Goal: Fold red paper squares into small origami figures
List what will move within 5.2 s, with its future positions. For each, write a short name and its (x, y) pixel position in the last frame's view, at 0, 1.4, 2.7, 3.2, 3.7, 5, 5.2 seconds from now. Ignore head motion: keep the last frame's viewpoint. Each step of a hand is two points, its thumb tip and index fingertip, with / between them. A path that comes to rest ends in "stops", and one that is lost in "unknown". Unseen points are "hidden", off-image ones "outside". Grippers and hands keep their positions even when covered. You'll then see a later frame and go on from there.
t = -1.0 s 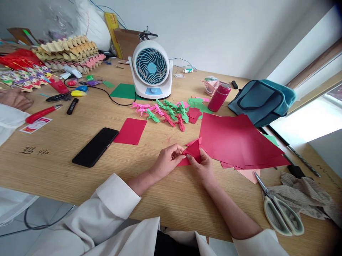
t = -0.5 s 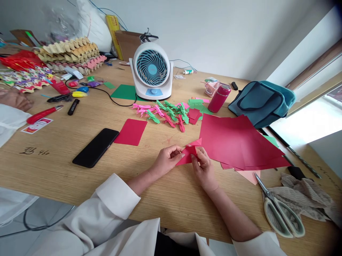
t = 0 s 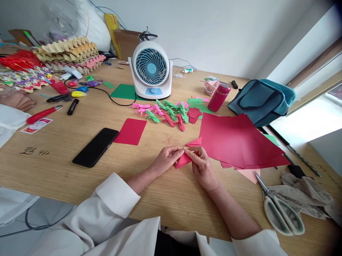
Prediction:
left hand: (184, 151)/(188, 154) (185, 155)/(187, 152) (184, 150)/(184, 151) (185, 155)/(184, 156) (185, 155)/(185, 156) (188, 156)/(182, 157) (188, 156)/(181, 158)
right hand: (193, 158)/(184, 148) (192, 156)/(187, 150) (188, 157)/(188, 160) (185, 157)/(187, 159) (184, 158)/(187, 160) (182, 160)/(185, 161) (182, 160)/(184, 161)

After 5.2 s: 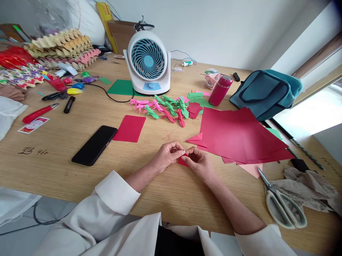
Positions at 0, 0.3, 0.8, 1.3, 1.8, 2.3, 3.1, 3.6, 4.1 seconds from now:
small folded red paper: (183, 159) (184, 159) (186, 158) (193, 151) (193, 151) (193, 153) (190, 153) (189, 156) (189, 156)
left hand: (188, 152)/(182, 154) (189, 153)/(183, 154) (188, 150)/(184, 153) (187, 152)/(187, 150) (188, 154)/(188, 150) (189, 156)/(189, 153) (186, 154)/(186, 158) (185, 155)/(183, 160) (185, 155)/(183, 159)
right hand: (182, 157)/(184, 157) (184, 155)/(187, 159) (187, 153)/(189, 156) (199, 148)/(199, 150) (198, 149)/(199, 150) (196, 150)/(197, 151) (188, 156)/(188, 155) (192, 151)/(191, 152) (193, 150)/(192, 152)

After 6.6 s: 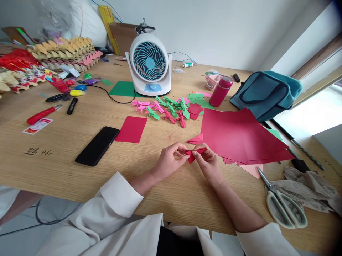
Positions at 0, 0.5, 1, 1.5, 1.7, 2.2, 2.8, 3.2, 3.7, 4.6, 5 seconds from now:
small folded red paper: (192, 154) (192, 155) (191, 155) (193, 155) (194, 154) (195, 154) (194, 154) (191, 157) (189, 160) stops
left hand: (188, 156)/(188, 153) (187, 155)/(188, 155) (187, 156)/(187, 157) (186, 154)/(188, 156) (186, 154)/(188, 154) (186, 153)/(187, 155) (189, 155)/(188, 153) (187, 155)/(188, 156) stops
right hand: (193, 152)/(193, 153) (192, 154)/(192, 155) (190, 155)/(191, 157) (193, 154)/(195, 156) (193, 153)/(195, 155) (192, 154)/(193, 156) (192, 154)/(194, 157) (191, 156)/(194, 158) (188, 159)/(188, 159) (191, 156)/(190, 159) (191, 156)/(190, 160)

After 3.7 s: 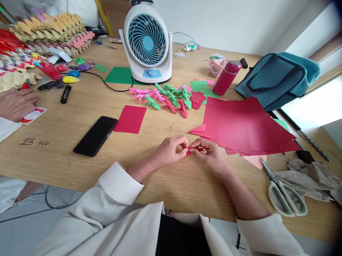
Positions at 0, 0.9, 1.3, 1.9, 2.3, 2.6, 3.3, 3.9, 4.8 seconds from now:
small folded red paper: (191, 151) (190, 150) (190, 150) (192, 145) (193, 138) (193, 141) (193, 142) (192, 135) (191, 136)
left hand: (186, 149)/(186, 150) (190, 146)/(188, 148) (189, 145)/(187, 148) (188, 143)/(186, 145) (183, 140)/(185, 141) (184, 144)/(191, 146) (189, 146)/(186, 145) (189, 140)/(184, 143) (191, 143)/(185, 146)
right hand: (190, 150)/(189, 150) (193, 147)/(192, 150) (192, 147)/(192, 150) (196, 143)/(196, 145) (206, 138)/(198, 134) (199, 137)/(191, 136) (194, 146)/(195, 131) (195, 141)/(194, 143) (192, 143)/(193, 147)

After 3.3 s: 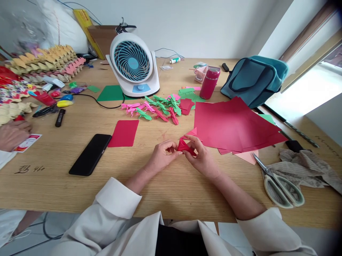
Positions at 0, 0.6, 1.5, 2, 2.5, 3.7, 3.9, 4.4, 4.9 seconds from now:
right hand: (186, 151)/(185, 137) (185, 146)/(185, 149) (182, 149)/(184, 152) (182, 148)/(189, 154) (182, 149)/(188, 154) (179, 153)/(184, 155) stops

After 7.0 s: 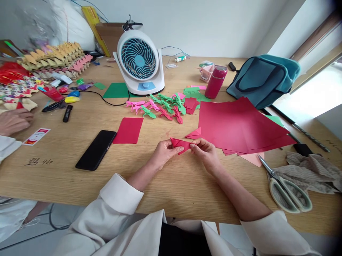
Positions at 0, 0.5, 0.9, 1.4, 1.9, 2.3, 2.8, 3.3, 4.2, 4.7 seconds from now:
small folded red paper: (181, 145) (176, 157) stops
left hand: (186, 148)/(183, 146) (177, 161)/(174, 149) (177, 170)/(184, 166) (174, 173)/(182, 167) (174, 173)/(184, 165) (176, 173)/(184, 165) (174, 172)/(183, 165) (169, 173)/(179, 166) (167, 175)/(178, 160) (166, 173)/(176, 158)
right hand: (190, 144)/(192, 147) (189, 161)/(186, 160) (191, 161)/(186, 163) (198, 166)/(189, 162) (197, 170)/(189, 164) (196, 171)/(189, 164) (192, 173)/(183, 167) (188, 174)/(179, 166) stops

